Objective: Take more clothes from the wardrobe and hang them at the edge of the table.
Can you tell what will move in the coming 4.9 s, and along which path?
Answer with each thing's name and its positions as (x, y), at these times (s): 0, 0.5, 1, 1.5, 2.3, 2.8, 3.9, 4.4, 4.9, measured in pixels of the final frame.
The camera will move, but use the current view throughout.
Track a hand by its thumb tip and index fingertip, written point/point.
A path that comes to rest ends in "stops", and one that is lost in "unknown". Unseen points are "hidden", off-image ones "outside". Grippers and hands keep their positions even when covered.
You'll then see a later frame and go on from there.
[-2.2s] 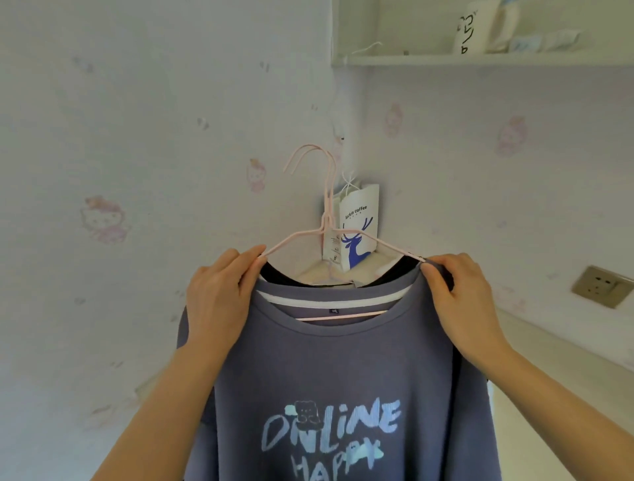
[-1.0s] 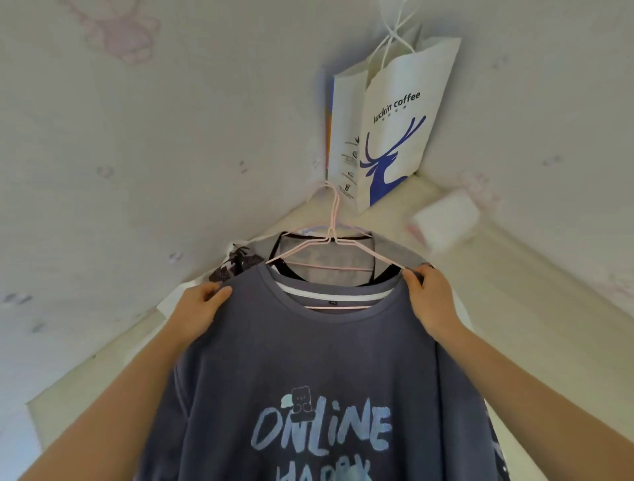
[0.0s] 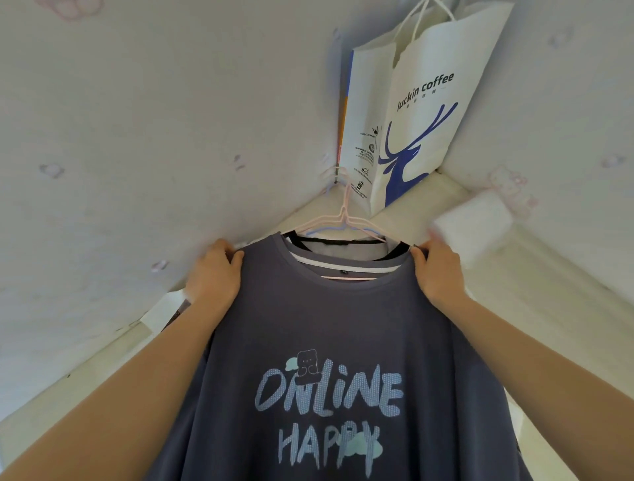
left hand: (237, 249)/(232, 256) (244, 283)/(234, 263) (276, 357)/(269, 317) outside outside unknown
right hand: (417, 246)/(416, 257) (414, 269)/(421, 254) (403, 366)/(416, 331) outside unknown

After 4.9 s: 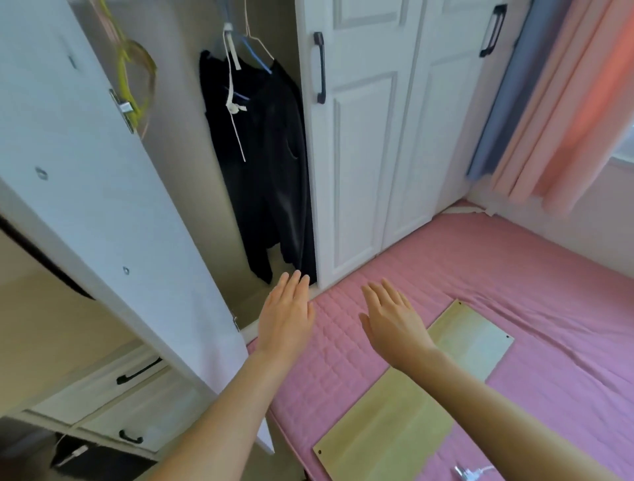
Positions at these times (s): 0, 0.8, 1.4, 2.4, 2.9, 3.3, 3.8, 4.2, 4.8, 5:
black shorts and black top on hangers: (266, 164) (266, 164) (266, 164) (261, 156) (264, 152) (273, 142) (279, 159) (290, 193) (322, 226) (336, 254)
left hand: (308, 298)/(303, 270) (279, 138)/(272, 121) (257, 85)/(266, 59) (238, 61)/(234, 46) (232, 45)/(237, 42) (233, 30)/(237, 25) (240, 50)/(242, 42) (249, 88)/(252, 82) (277, 51)/(293, 55) (295, 58)/(316, 63)
right hand: (363, 316)/(369, 289) (305, 147)/(307, 125) (274, 88)/(278, 68) (260, 83)/(265, 79) (264, 75)/(259, 67) (268, 53)/(264, 43) (274, 75)/(269, 66) (293, 114)/(285, 107) (347, 101)/(331, 90) (383, 111)/(362, 96)

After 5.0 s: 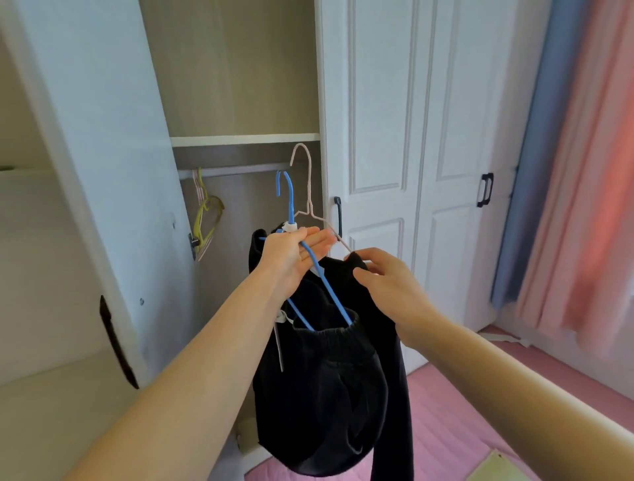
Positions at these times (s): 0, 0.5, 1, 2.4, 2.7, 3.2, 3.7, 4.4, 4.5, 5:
black shorts and black top on hangers: (329, 372) outside outside hidden hidden hidden hidden hidden hidden hidden
left hand: (305, 230)/(320, 232) (296, 273)/(315, 272) (255, 376)/(286, 365) unknown
right hand: (357, 269)/(342, 259) (363, 378)/(343, 362) outside unknown

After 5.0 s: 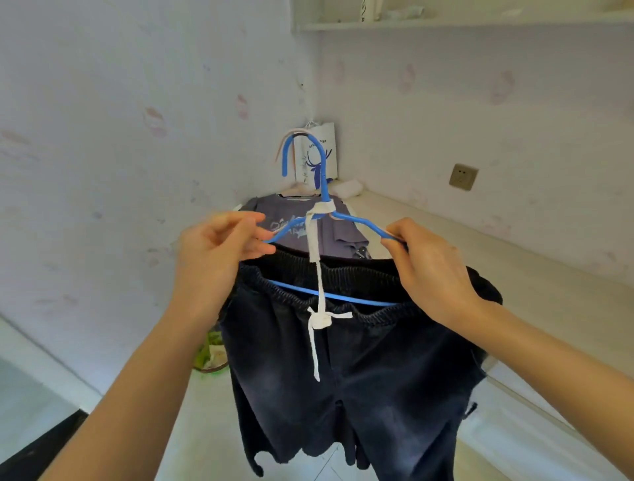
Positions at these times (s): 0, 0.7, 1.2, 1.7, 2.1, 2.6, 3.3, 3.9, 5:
black shorts and black top on hangers: (347, 367) (331, 313) (300, 259) (296, 216) (302, 231) (309, 276) (310, 282) (311, 292) (307, 293)
left hand: (249, 219)/(264, 215) (247, 211)/(243, 208) (204, 130)/(200, 149) (222, 89)/(218, 106) (237, 115)/(242, 135) (250, 194)/(251, 202) (249, 192)/(250, 196) (255, 201)/(251, 197) (278, 221)/(275, 214)
right hand: (385, 237)/(387, 242) (340, 174)/(342, 180) (307, 111)/(311, 121) (305, 77)/(306, 86) (306, 111)/(306, 116) (309, 165)/(310, 169) (310, 177)/(312, 183) (313, 191)/(312, 188) (311, 215)/(315, 204)

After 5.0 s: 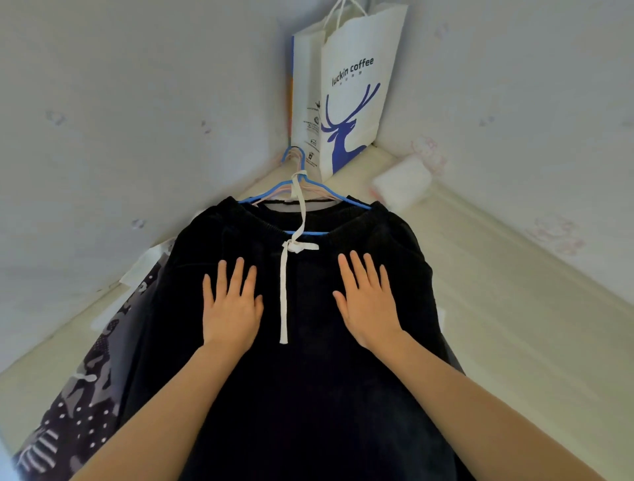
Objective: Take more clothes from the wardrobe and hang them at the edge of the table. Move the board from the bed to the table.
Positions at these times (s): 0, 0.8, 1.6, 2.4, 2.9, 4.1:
left hand: (259, 300)/(250, 272) outside outside unknown
right hand: (338, 290)/(347, 256) outside outside unknown

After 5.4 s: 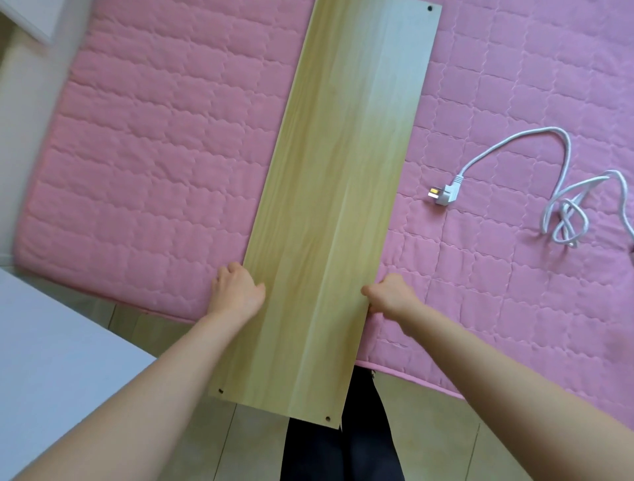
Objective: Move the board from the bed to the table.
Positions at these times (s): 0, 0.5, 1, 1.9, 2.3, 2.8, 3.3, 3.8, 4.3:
long wooden board: (332, 198) (331, 201) (316, 238) (325, 271) (326, 296) (321, 363) outside outside hidden
left hand: (257, 283)/(231, 271) (276, 218)/(261, 205) (259, 254)/(254, 252) (273, 317)/(267, 310) (297, 348)/(292, 335) (285, 432)/(283, 416) outside unknown
right hand: (368, 293)/(367, 300) (373, 222)/(376, 225) (361, 268)/(364, 275) (343, 267)/(296, 224) (333, 239)/(334, 239) (364, 317)/(347, 330) outside unknown

